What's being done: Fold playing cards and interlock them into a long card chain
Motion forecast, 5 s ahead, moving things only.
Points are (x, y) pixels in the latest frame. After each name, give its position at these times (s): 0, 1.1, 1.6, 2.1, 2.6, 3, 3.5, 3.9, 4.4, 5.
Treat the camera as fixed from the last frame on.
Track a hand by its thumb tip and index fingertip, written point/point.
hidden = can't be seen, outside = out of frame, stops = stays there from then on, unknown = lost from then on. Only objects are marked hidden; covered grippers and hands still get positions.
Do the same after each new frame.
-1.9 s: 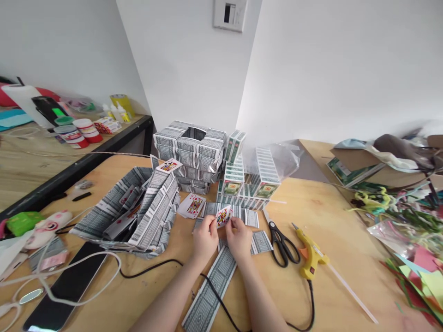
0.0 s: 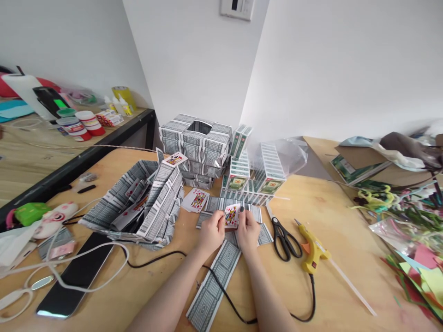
queen playing card: (232, 217) (225, 218) (227, 219) (224, 219) (226, 220) (226, 222) (226, 222) (227, 224) stops
left hand: (223, 219)/(226, 219) (219, 215)/(218, 219) (221, 216)/(224, 211) (220, 214)/(221, 208) (220, 214)/(221, 209) (220, 215)/(222, 212) (219, 214)/(220, 214) (221, 215)/(222, 214) (222, 218)/(228, 217) (221, 219)/(229, 220)
right hand: (243, 213)/(238, 219) (230, 218)/(230, 228) (233, 215)/(230, 215) (232, 215)/(227, 213) (233, 215)/(229, 209) (234, 215)/(229, 210) (233, 216)/(229, 213) (233, 216)/(230, 214) (234, 217)/(232, 215) (231, 214)/(230, 217)

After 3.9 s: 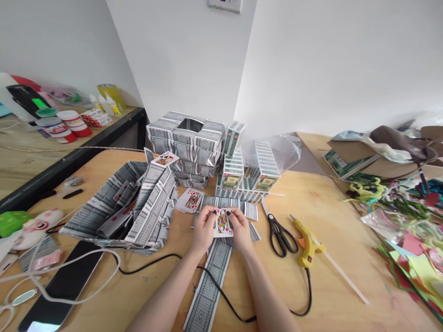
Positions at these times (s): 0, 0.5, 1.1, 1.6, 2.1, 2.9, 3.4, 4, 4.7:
queen playing card: (222, 223) (225, 226) (221, 226) (218, 224) (218, 223) (219, 226) (219, 227) (215, 224) (216, 213)
left hand: (216, 215)/(218, 213) (217, 218)/(223, 217) (216, 219)/(225, 220) (216, 212)/(218, 212) (215, 214)/(216, 218) (217, 214)/(217, 220) (218, 215)/(217, 223) (213, 211)/(214, 217) (214, 213)/(214, 209)
right hand: (229, 215)/(226, 213) (229, 216)/(228, 214) (227, 213)/(226, 216) (224, 216)/(224, 216) (221, 219)/(220, 221) (221, 217)/(221, 224) (223, 223)/(219, 222) (225, 223)/(214, 218) (224, 215)/(225, 217)

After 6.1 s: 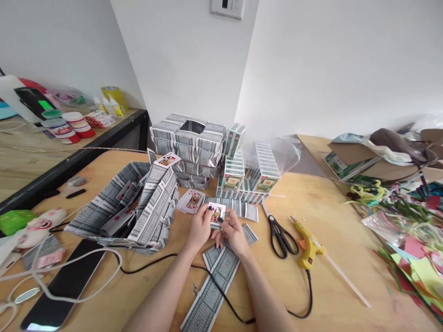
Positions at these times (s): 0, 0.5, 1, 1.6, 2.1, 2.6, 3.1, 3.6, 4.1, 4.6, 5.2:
queen playing card: (217, 216) (220, 217) (221, 219) (221, 222) (220, 225) (219, 226) (217, 221) (217, 221) (218, 222) (217, 221) (223, 218)
left hand: (210, 211)/(214, 213) (213, 214)/(218, 211) (214, 215)/(218, 211) (215, 215)/(219, 211) (214, 217)/(217, 217) (216, 219)/(218, 219) (216, 213)/(216, 211) (217, 212)/(219, 214) (217, 214)/(220, 215) (212, 211)/(215, 211) (219, 217)/(224, 212)
right hand: (220, 221)/(221, 214) (225, 215)/(225, 213) (227, 215)/(227, 212) (227, 215)/(226, 213) (225, 217)/(224, 217) (222, 216)/(221, 220) (221, 216)/(221, 217) (222, 218)/(221, 221) (221, 220)/(220, 220) (221, 221)/(216, 216) (229, 216)/(225, 215)

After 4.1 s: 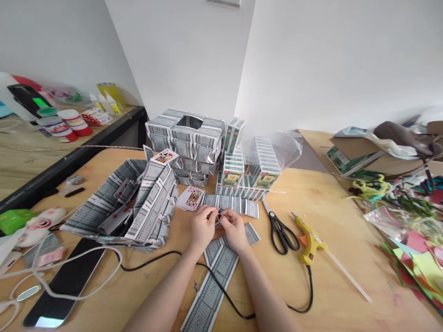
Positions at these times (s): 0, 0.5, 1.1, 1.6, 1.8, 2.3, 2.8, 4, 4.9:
queen playing card: (217, 219) (216, 218) (223, 215) (224, 214) (224, 213) (221, 215) (219, 209) (221, 215) (233, 208)
left hand: (216, 211)/(219, 212) (211, 208)/(214, 208) (218, 214)/(223, 209) (218, 215)/(222, 207) (218, 213)/(221, 206) (214, 210)/(218, 208) (215, 211)/(215, 200) (213, 210)/(221, 203) (206, 207)/(205, 202)
right hand: (220, 217)/(220, 217) (221, 218)/(216, 213) (229, 213)/(225, 212) (233, 212)/(227, 210) (231, 213)/(226, 209) (229, 214)/(225, 209) (225, 212)/(225, 209) (225, 216)/(226, 211) (240, 207)/(232, 203)

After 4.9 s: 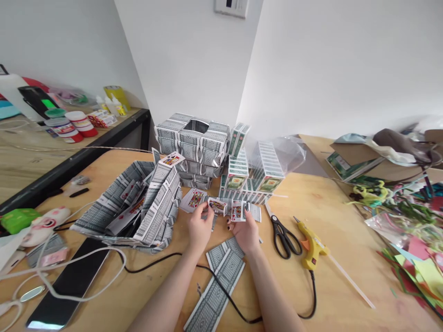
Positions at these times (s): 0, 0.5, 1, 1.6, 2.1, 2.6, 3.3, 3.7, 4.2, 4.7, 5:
queen playing card: (237, 211) (239, 212) (231, 215) stops
second folded playing card: (217, 207) (226, 214) stops
left hand: (210, 210)/(209, 204) (228, 223)/(229, 220) (224, 226)/(224, 226) (223, 227)/(224, 226) (223, 228)/(223, 226) (222, 228)/(223, 226) (222, 228)/(222, 228) (223, 229)/(222, 229) (226, 229)/(226, 229) (228, 230)/(232, 223) (225, 216)/(224, 218)
right hand: (244, 210)/(236, 206) (246, 209)/(237, 204) (233, 215)/(231, 206) (232, 214)/(229, 208) (232, 214)/(229, 207) (231, 215)/(229, 207) (230, 215)/(227, 208) (230, 215)/(228, 208) (231, 216)/(229, 211) (230, 218)/(236, 205) (227, 225)/(236, 207)

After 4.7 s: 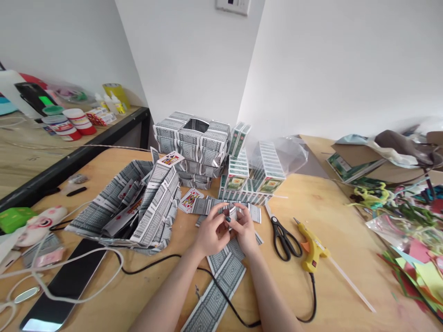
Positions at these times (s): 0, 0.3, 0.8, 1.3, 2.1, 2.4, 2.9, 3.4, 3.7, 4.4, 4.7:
queen playing card: (232, 216) (230, 218) (229, 213) (225, 212) (226, 214) (225, 216) (225, 216) (226, 213) (225, 215) (224, 221) (223, 226)
second folded playing card: (227, 218) (226, 218) (226, 213) (223, 212) (223, 214) (223, 216) (223, 216) (224, 213) (224, 216) (222, 222) (221, 227)
left hand: (227, 231)/(231, 224) (224, 217)/(223, 219) (226, 222)/(220, 213) (220, 221)/(224, 203) (217, 222)/(226, 206) (216, 222)/(227, 207) (216, 223)/(227, 207) (220, 221)/(225, 204) (223, 224)/(226, 207) (219, 213)/(218, 221) (221, 214)/(217, 225)
right hand: (230, 220)/(235, 206) (227, 226)/(236, 208) (232, 224)/(239, 200) (235, 213)/(233, 207) (231, 216)/(231, 213) (230, 217)/(231, 217) (231, 215)/(232, 220) (228, 217)/(230, 211) (230, 217)/(232, 215) (224, 224)/(225, 219) (224, 221)/(223, 224)

